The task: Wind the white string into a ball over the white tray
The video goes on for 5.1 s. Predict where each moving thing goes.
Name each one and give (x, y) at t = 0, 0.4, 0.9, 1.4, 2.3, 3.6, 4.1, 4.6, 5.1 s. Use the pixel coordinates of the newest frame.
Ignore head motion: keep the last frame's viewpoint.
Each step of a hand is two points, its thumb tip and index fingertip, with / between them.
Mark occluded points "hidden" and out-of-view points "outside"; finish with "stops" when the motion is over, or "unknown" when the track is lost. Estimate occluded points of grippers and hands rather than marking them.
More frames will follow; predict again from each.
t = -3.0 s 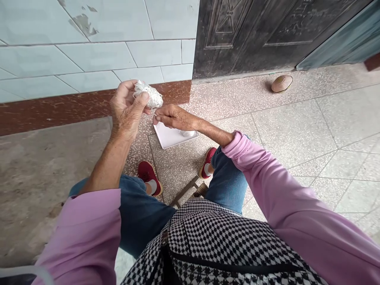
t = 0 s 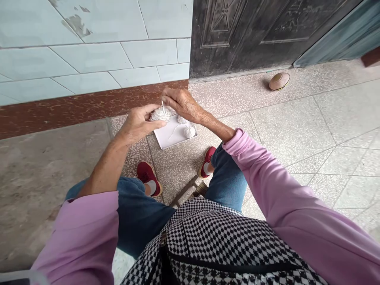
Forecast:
large white string ball: (161, 115) (147, 99) (159, 113) (165, 114) (162, 111) (144, 102) (161, 109) (143, 100) (158, 110)
left hand: (165, 124)/(163, 112) (157, 110)/(145, 93) (166, 105)/(162, 110) (171, 116)/(167, 108) (170, 112)/(163, 108) (152, 109)/(136, 97) (158, 117)/(155, 100) (150, 107)/(139, 95) (158, 117)/(151, 103)
right hand: (155, 97)/(164, 110) (158, 110)/(165, 118) (150, 102)/(166, 111) (150, 87)/(171, 99) (154, 82)/(169, 106) (151, 113)/(159, 122) (152, 90)/(164, 109) (148, 116)/(157, 123) (151, 90)/(168, 107)

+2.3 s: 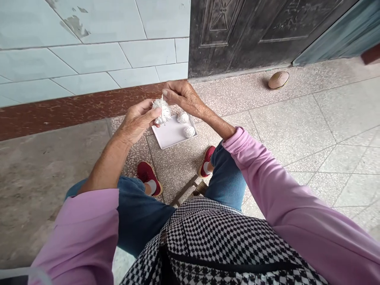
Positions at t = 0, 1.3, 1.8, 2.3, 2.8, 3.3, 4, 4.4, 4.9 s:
large white string ball: (161, 111) (144, 102) (160, 109) (142, 100) (157, 110) (146, 101) (151, 103) (147, 100) (160, 111)
left hand: (169, 111)/(162, 107) (151, 109)/(135, 97) (157, 116)/(155, 99) (150, 107)/(138, 95) (158, 117)/(151, 103) (153, 108)/(130, 97) (154, 110)/(141, 98) (155, 108)/(140, 96) (159, 120)/(157, 105)
right hand: (153, 82)/(168, 106) (150, 113)/(159, 122) (151, 89)/(163, 108) (148, 115)/(157, 123) (150, 90)/(167, 106) (153, 115)/(158, 123) (153, 104)/(164, 115) (151, 115)/(160, 123) (150, 91)/(168, 102)

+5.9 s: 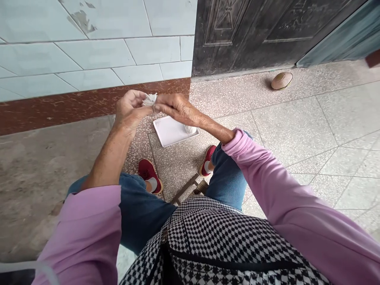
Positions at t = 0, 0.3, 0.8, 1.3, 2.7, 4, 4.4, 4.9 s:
large white string ball: (150, 101) (165, 107) (133, 87) (147, 98) (160, 105) (148, 102) (159, 103) (152, 97)
left hand: (159, 107)/(142, 98) (162, 115)/(157, 100) (136, 92)/(125, 86) (152, 105)/(143, 96) (163, 112)/(154, 101) (152, 109)/(148, 98) (164, 111)/(160, 98) (157, 104)/(148, 91)
right hand: (152, 105)/(159, 114) (160, 83)/(169, 101) (160, 116)/(164, 120) (167, 85)/(158, 85) (157, 88)/(167, 101) (206, 75)/(207, 79) (165, 100)/(164, 101) (155, 103)/(171, 108)

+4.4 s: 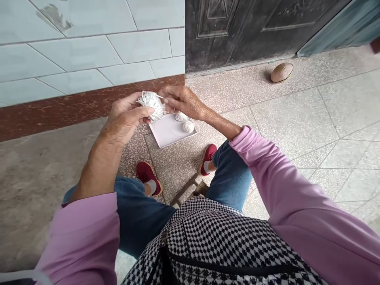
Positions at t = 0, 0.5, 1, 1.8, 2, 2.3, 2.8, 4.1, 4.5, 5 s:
large white string ball: (151, 105) (143, 99) (137, 98) (135, 95) (134, 95) (147, 103) (159, 111) (153, 104) (138, 94) (140, 100)
left hand: (156, 113)/(152, 98) (148, 106)/(138, 92) (147, 105)/(131, 94) (142, 100)/(129, 89) (147, 100)/(126, 88) (156, 113)/(144, 97) (158, 115)/(157, 104) (153, 116)/(141, 98) (145, 104)/(131, 89) (149, 109)/(136, 95)
right hand: (156, 101)/(156, 101) (146, 106)/(164, 109) (140, 112)/(158, 114) (136, 122)/(157, 121) (136, 126)/(156, 125) (134, 104)/(158, 107) (143, 85)/(161, 100) (147, 84)/(164, 97) (136, 94)/(155, 107) (144, 98)/(160, 108)

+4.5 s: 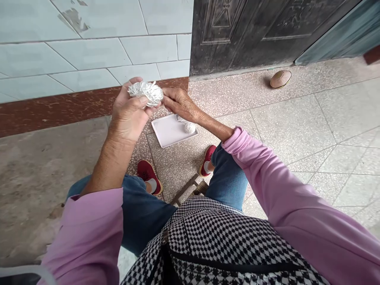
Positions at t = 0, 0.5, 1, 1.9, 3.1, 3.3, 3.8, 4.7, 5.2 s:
large white string ball: (147, 93) (147, 99) (155, 100) (160, 111) (170, 114) (157, 101) (152, 96) (147, 98) (163, 114)
left hand: (152, 102)/(139, 88) (155, 108)/(143, 94) (157, 109)/(147, 94) (162, 120)/(160, 104) (166, 125)/(161, 107) (158, 112)/(151, 94) (157, 103)/(146, 93) (152, 95)/(143, 93) (171, 112)/(162, 114)
right hand: (144, 93)/(161, 107) (151, 97)/(166, 108) (146, 81)/(169, 98) (151, 96)/(174, 100) (149, 94)/(171, 102) (151, 95)/(166, 104) (144, 110)/(163, 108) (146, 110)/(160, 115) (155, 99)/(174, 106)

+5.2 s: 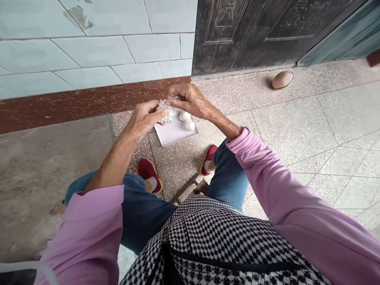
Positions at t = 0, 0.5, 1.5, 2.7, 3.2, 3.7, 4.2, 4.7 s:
large white string ball: (164, 112) (157, 98) (163, 104) (159, 100) (148, 95) (165, 108) (152, 95) (148, 99)
left hand: (172, 111)/(163, 112) (163, 101)/(155, 93) (163, 106)/(162, 100) (163, 109)/(153, 91) (159, 101)/(143, 87) (166, 110)/(166, 103) (155, 102)/(148, 92) (159, 107)/(142, 92)
right hand: (156, 97)/(176, 105) (155, 89)/(172, 103) (155, 81)/(172, 97) (154, 87)/(168, 100) (154, 113)/(162, 120) (155, 90)/(173, 98) (159, 89)/(170, 97) (146, 107)/(164, 113)

